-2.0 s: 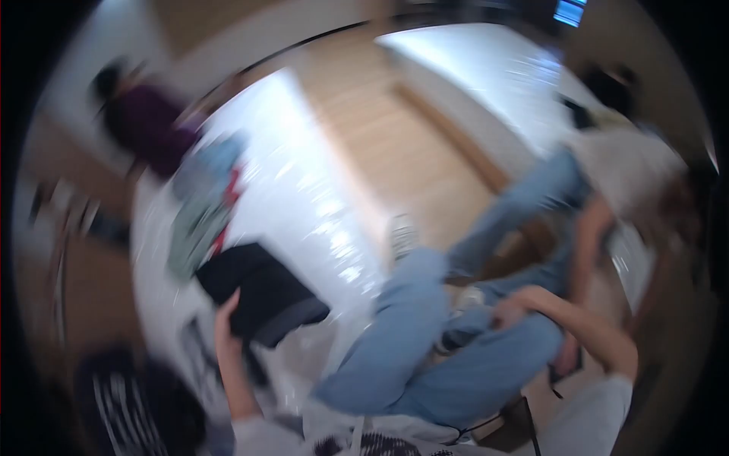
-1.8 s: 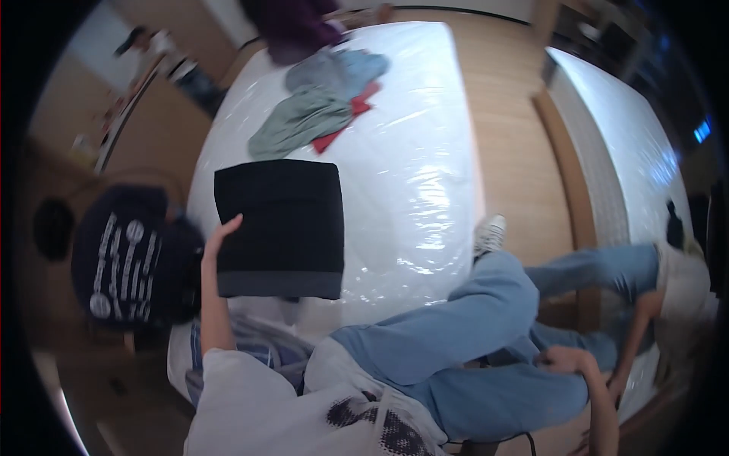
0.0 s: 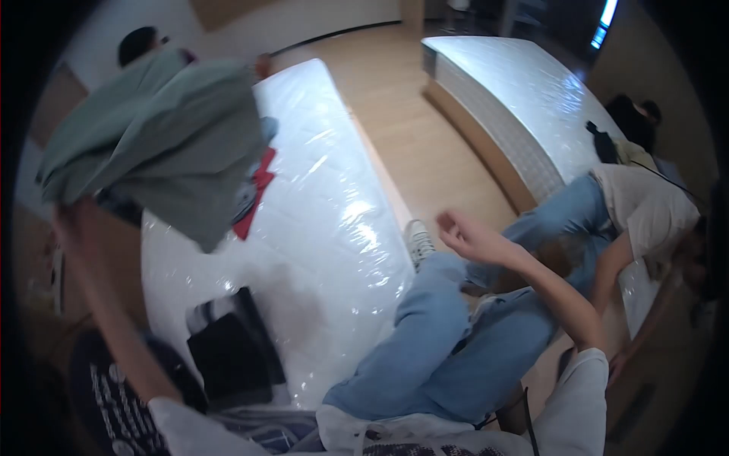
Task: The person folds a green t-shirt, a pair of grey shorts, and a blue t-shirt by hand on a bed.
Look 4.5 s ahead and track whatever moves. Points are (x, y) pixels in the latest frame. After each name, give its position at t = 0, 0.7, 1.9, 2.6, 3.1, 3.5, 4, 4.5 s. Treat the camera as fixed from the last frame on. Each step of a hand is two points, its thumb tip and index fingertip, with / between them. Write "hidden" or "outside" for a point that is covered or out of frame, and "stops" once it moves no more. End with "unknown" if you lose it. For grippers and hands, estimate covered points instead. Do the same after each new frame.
green t-shirt: (165, 137) (348, 234) (395, 239) (278, 203) (301, 186) (317, 257) (295, 210) (285, 227)
folded black shorts with grey waistband: (228, 363) (228, 363) (228, 363) (228, 363) (228, 363) (228, 363) (228, 363) (209, 368)
left hand: (55, 201)/(65, 173) (260, 228)/(249, 216) (377, 181)/(381, 125) (56, 169)/(61, 144) unknown
right hand: (442, 237)/(440, 221) (362, 206)/(344, 189) (348, 22)/(310, 23) (490, 29)/(464, 16) unknown

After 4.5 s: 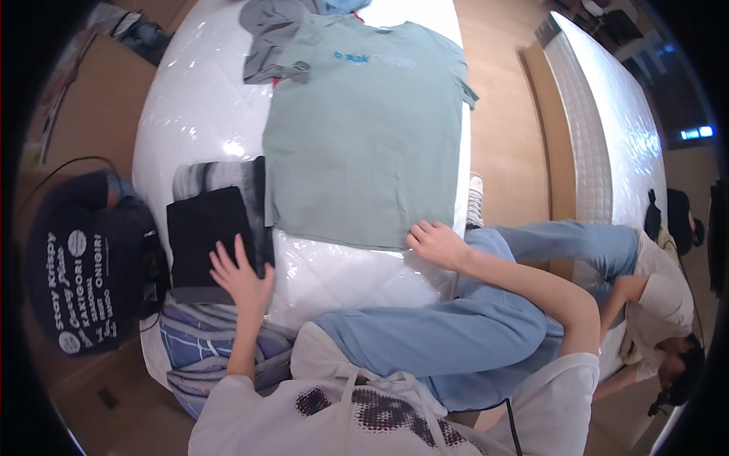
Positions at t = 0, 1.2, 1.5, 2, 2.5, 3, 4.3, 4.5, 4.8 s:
green t-shirt: (364, 135) (422, 148) (416, 166) (398, 169) (390, 175) (366, 162) (404, 146) (414, 149) (418, 149)
folded black shorts with grey waistband: (210, 245) (206, 191) stops
left hand: (272, 263)/(243, 232) (290, 223)/(285, 220) (272, 225)/(274, 224) (269, 249)/(269, 246) (281, 247)/(267, 241) (284, 91)/(266, 95) (432, 64)/(411, 67) (433, 68)/(421, 68) (432, 66)/(425, 66)
right hand: (426, 246)/(420, 237) (462, 236)/(477, 231) (465, 237)/(469, 240) (473, 253)/(474, 250) (475, 234)/(474, 229) (494, 128)/(477, 145) (434, 113)/(442, 93) (444, 122)/(454, 101) (449, 134)/(457, 112)

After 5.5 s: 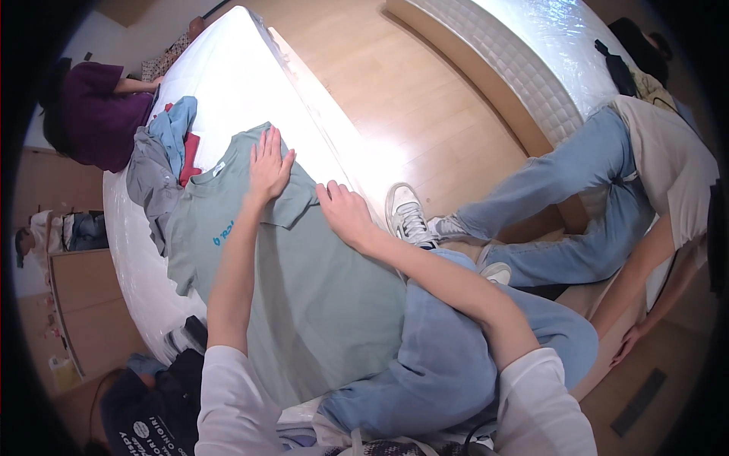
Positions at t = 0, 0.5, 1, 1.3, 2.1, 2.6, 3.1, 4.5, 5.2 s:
green t-shirt: (298, 271) (292, 269) (301, 258) (295, 254) (303, 262) (283, 278) (261, 291) (267, 293) (271, 301)
left hand: (292, 152)/(276, 131) (285, 136)/(266, 120) (289, 157)/(265, 143) (299, 182)/(274, 163) (303, 183)/(281, 164) (226, 250)/(208, 240) (176, 285)/(171, 297) (203, 269)/(194, 258) (234, 314)/(214, 298)
right hand: (330, 209)/(327, 195) (342, 212)/(343, 206) (333, 198)/(342, 187) (332, 192)/(336, 188) (341, 218)/(330, 195) (337, 229)/(322, 209) (319, 249)/(300, 227) (327, 245)/(309, 223) (329, 300)/(314, 288)

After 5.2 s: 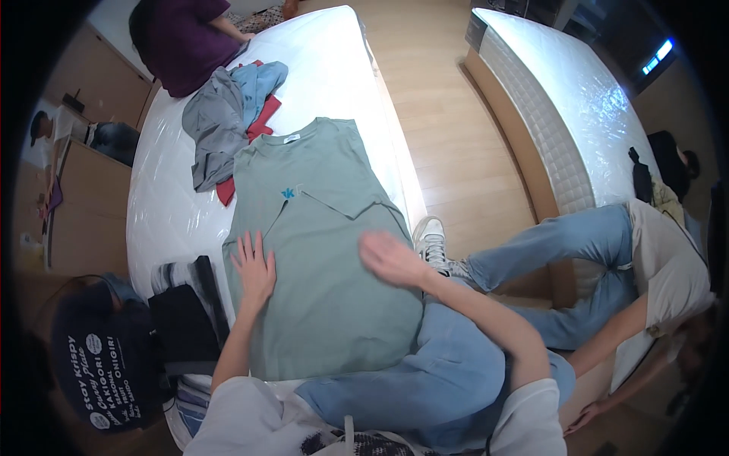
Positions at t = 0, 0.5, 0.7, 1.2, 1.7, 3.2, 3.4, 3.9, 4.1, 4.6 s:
green t-shirt: (322, 253) (293, 289) (284, 296) (235, 375) (285, 321) (315, 253) (316, 257) (324, 255) (327, 268) (333, 264)
left hand: (272, 255)/(259, 233) (273, 391)/(263, 369) (251, 384)/(250, 371) (176, 401)/(175, 400) (198, 332)/(195, 326) (236, 304)/(232, 308) (229, 308)/(226, 310) (243, 315)/(241, 321) (249, 330)/(249, 338) (381, 294)/(399, 270)
right hand: (380, 268)/(372, 253) (358, 366)/(350, 362) (355, 345)/(351, 342) (393, 415)/(370, 400) (393, 304)/(392, 299) (397, 285)/(401, 283) (413, 288)/(414, 283) (405, 274)/(418, 280) (411, 295)/(421, 285) (410, 296)/(422, 282)

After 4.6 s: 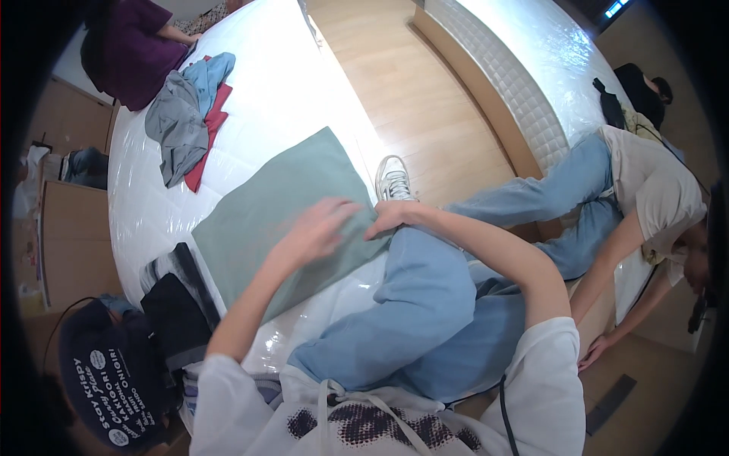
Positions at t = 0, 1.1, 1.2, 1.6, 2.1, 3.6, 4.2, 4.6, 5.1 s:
green t-shirt: (287, 222) (231, 206) (191, 177) (189, 183) (257, 215) (289, 228) (319, 216) (325, 216) (275, 268)
left hand: (334, 239)/(345, 211) (161, 145)/(168, 126) (110, 139)/(116, 118) (155, 259)/(157, 250) (241, 308)/(244, 302) (251, 183)/(241, 168) (339, 340)/(337, 312) (284, 330)/(282, 312) (252, 344)/(254, 335)
right hand: (367, 239)/(380, 226) (279, 131)/(256, 130) (231, 98)/(204, 99) (282, 216)/(271, 219) (339, 271)/(333, 264) (361, 286)/(361, 278) (385, 276)/(387, 265) (370, 284)/(371, 273) (341, 327)/(339, 322)

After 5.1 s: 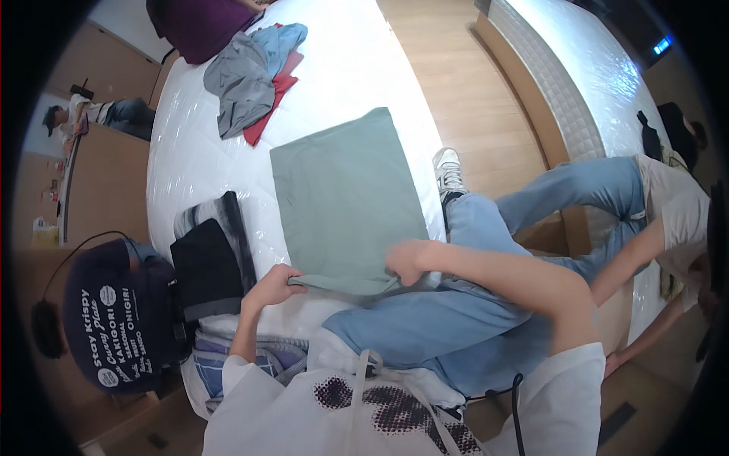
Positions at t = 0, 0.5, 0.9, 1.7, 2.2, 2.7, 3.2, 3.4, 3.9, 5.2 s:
green t-shirt: (347, 205) (347, 192) (352, 185) (354, 188) (322, 188) (329, 196) (329, 197) (327, 196) (328, 198) (316, 197)
left hand: (300, 285)/(305, 276) (275, 195)/(270, 189) (322, 189)/(308, 170) (365, 188)/(356, 162) (311, 160)/(323, 160) (299, 185)/(303, 180) (290, 176)/(286, 174) (297, 169)/(286, 175) (293, 170)/(285, 172) (294, 188)/(290, 192)
right hand: (405, 278)/(402, 275) (400, 158)/(395, 145) (410, 175)/(421, 163) (405, 176)/(410, 173) (336, 200)/(328, 189) (344, 240)/(340, 233) (344, 251)/(341, 245) (353, 237)/(352, 228) (358, 243)/(354, 232) (372, 188)/(374, 181)

